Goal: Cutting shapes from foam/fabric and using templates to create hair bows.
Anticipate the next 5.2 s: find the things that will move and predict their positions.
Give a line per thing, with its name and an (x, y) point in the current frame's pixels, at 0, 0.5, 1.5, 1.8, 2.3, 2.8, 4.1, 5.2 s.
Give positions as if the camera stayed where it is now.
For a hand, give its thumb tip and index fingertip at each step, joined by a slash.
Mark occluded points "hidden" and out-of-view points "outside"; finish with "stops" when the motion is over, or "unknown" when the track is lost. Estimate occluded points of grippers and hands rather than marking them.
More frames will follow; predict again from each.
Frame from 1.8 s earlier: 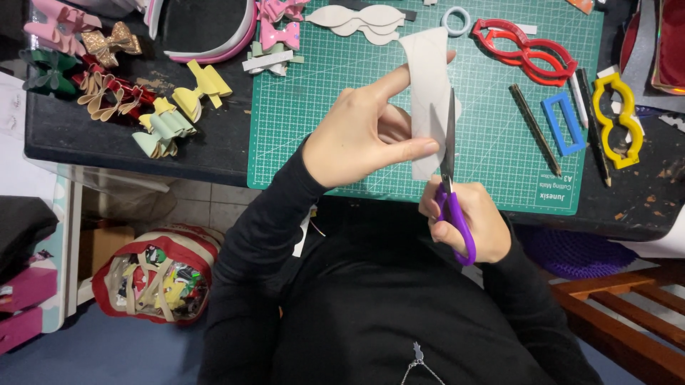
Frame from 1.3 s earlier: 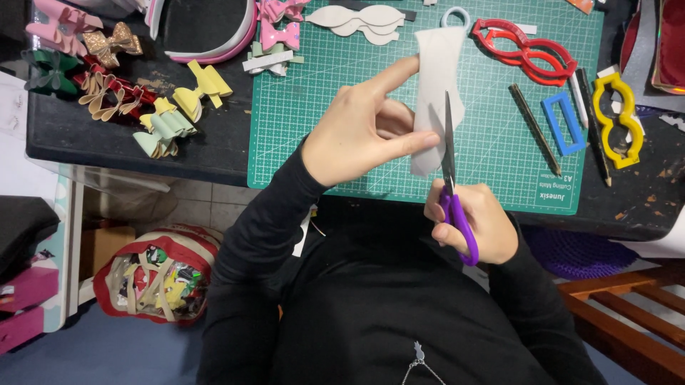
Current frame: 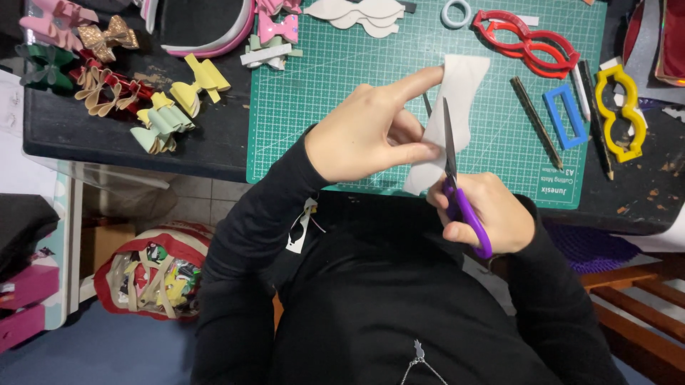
white and lilac fabric bow piece: (451, 121) (451, 124) (442, 123) (440, 131) (443, 132) (441, 134) (446, 141) (440, 139)
left hand: (434, 155)/(445, 66) (433, 159)/(447, 73) (433, 140)/(426, 129) (434, 142)/(428, 139) (434, 146)/(430, 144) (436, 147)/(433, 145) (441, 142)/(442, 134) (441, 135)/(442, 124)
right hand: (446, 238)/(448, 210) (440, 237)/(456, 216) (427, 225)/(436, 214) (433, 228)/(439, 207) (429, 223)/(425, 211) (426, 222)/(427, 210) (431, 221)/(422, 200) (425, 217)/(418, 189)

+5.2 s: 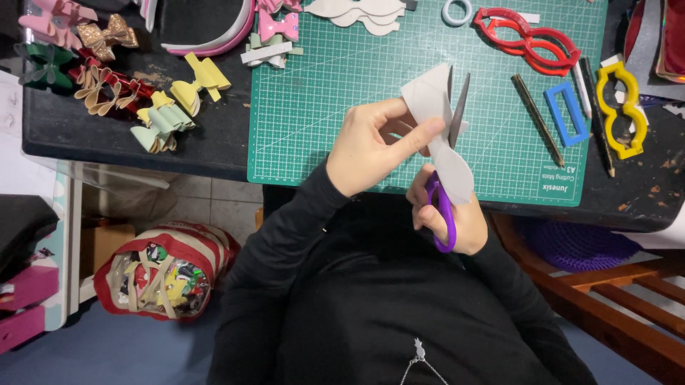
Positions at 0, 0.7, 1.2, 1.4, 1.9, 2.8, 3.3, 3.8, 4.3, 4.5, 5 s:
white and lilac fabric bow piece: (439, 135) (438, 138) (436, 140) (433, 141) (434, 146) (430, 149) (430, 148) (429, 146) (430, 152) stops
left hand: (439, 131)/(440, 120) (438, 135)/(439, 125) (437, 135)/(434, 127) (434, 134)/(433, 126) (437, 137)/(436, 128) (437, 133)/(429, 131) (438, 136)/(428, 136) (436, 130)/(432, 128) (436, 135)/(431, 138) (436, 137)/(433, 136) (438, 134)/(435, 133)
right hand: (424, 214)/(417, 186) (433, 220)/(420, 196) (432, 216)/(426, 203) (430, 216)/(428, 207) (435, 218)/(420, 206) (430, 218)/(419, 208) (429, 215)/(420, 186) (430, 221)/(439, 210) (434, 224)/(436, 204) stops

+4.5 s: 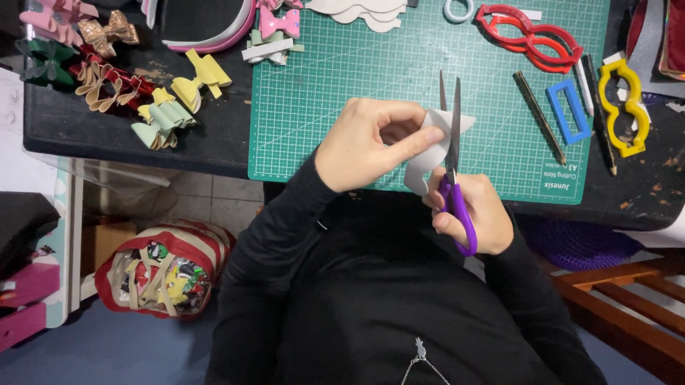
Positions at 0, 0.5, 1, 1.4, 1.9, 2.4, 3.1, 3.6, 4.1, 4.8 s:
purple-handled scissors: (451, 174) (454, 174) (453, 172) (454, 172) (452, 172) (459, 164) (476, 133) (490, 137) (481, 143) (475, 152)
white and lilac fabric bow piece: (431, 152) (433, 155) (433, 157) (436, 157) (444, 162) (438, 154) (387, 126) (371, 126) (380, 129) (420, 182)
thin white and lilac fabric scrap: hidden hidden hidden hidden hidden hidden (455, 142) (455, 142) (435, 169) hidden
left hand: (437, 136)/(434, 134) (440, 133)/(437, 132) (440, 138)/(435, 137) (443, 137)/(439, 138) (451, 140)/(446, 143) (443, 132)/(438, 136) (383, 104)/(398, 88) (379, 83)/(390, 88) (395, 85)/(396, 99) (432, 178)/(425, 171)
right hand: (434, 221)/(443, 208) (438, 223)/(440, 205) (434, 218)/(447, 207) (431, 213)/(442, 208) (427, 206)/(420, 199) (434, 194)/(440, 193) (444, 153)/(468, 146) (446, 169)/(489, 154) (444, 168)/(473, 160) (433, 186)/(451, 174)

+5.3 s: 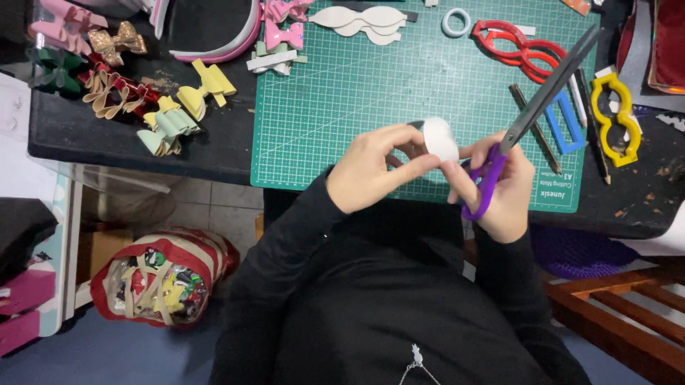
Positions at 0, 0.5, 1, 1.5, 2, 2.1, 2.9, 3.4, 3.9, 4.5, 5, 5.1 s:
purple-handled scissors: (506, 142) (498, 145) (439, 199) (439, 182) (443, 184) stops
white and lilac fabric bow piece: (439, 137) (432, 127) (423, 108) (434, 102) (438, 103) (439, 103) (434, 115) (433, 115) (429, 102) (432, 95) stops
left hand: (434, 163)/(428, 155) (427, 152)/(421, 144) (421, 130)/(421, 127) (429, 141)/(425, 144) (432, 144)/(428, 144) (432, 144)/(430, 144) (439, 146)/(439, 142) (438, 145)/(438, 141) (436, 138)/(431, 104) (443, 143)/(434, 70) stops
right hand: (447, 164)/(476, 154) (442, 162)/(471, 151) (424, 245)/(429, 227) (422, 229)/(425, 210) (420, 228)/(428, 210) (418, 228)/(430, 212) (427, 225)/(423, 212) (429, 224)/(428, 216) (422, 223)/(427, 217) (430, 223)/(430, 212) (427, 222)/(436, 221) (427, 223)/(434, 222)

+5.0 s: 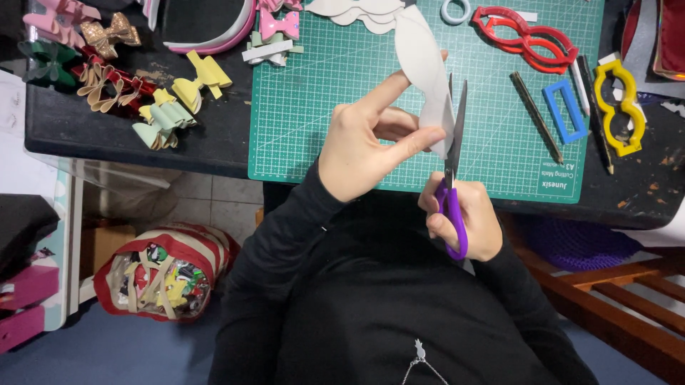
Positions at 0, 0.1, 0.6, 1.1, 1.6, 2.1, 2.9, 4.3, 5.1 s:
white and lilac fabric bow piece: (432, 86) (432, 88) (440, 93) (442, 96) (444, 103) (446, 106) (450, 117) (452, 126) (452, 128)
left hand: (440, 138)/(431, 56) (440, 138)/(432, 56) (440, 146)/(436, 54) (440, 148)/(442, 59) (436, 143)/(432, 62) (434, 145)/(432, 63) (430, 147)/(443, 69) (435, 149)/(459, 66) (440, 135)/(434, 132)
right hand: (427, 217)/(437, 215) (428, 218)/(435, 216) (436, 224)/(435, 208) (434, 225)/(439, 216) (433, 225)/(434, 209) (434, 231)/(443, 215) (437, 234)/(440, 212) (431, 228)/(446, 212) (420, 214)/(434, 205)

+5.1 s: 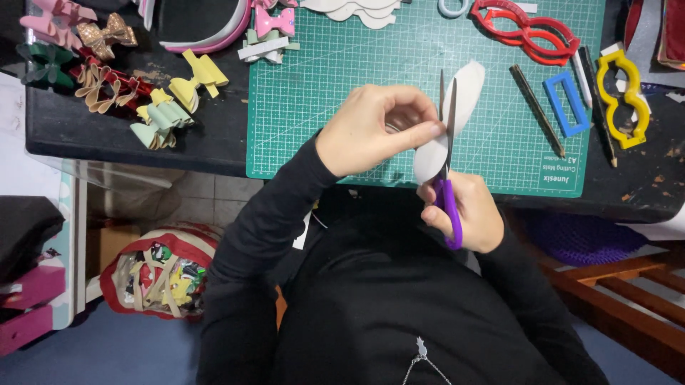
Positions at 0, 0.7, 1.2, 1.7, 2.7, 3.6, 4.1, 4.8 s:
white and lilac fabric bow piece: (449, 124) (448, 126) (446, 126) (447, 126) (453, 135) (450, 142) (445, 143) (444, 146)
left hand: (437, 131)/(432, 128) (443, 137)/(439, 131) (441, 136)/(436, 133) (449, 120)/(443, 117) (450, 131)/(445, 130) (449, 132)/(442, 135) stops
right hand: (419, 212)/(434, 202) (423, 211)/(426, 198) (422, 205)/(433, 204) (423, 206)/(430, 202) (435, 210)/(429, 202) (436, 212)/(429, 198) (431, 213)/(436, 205) (439, 213)/(431, 205)

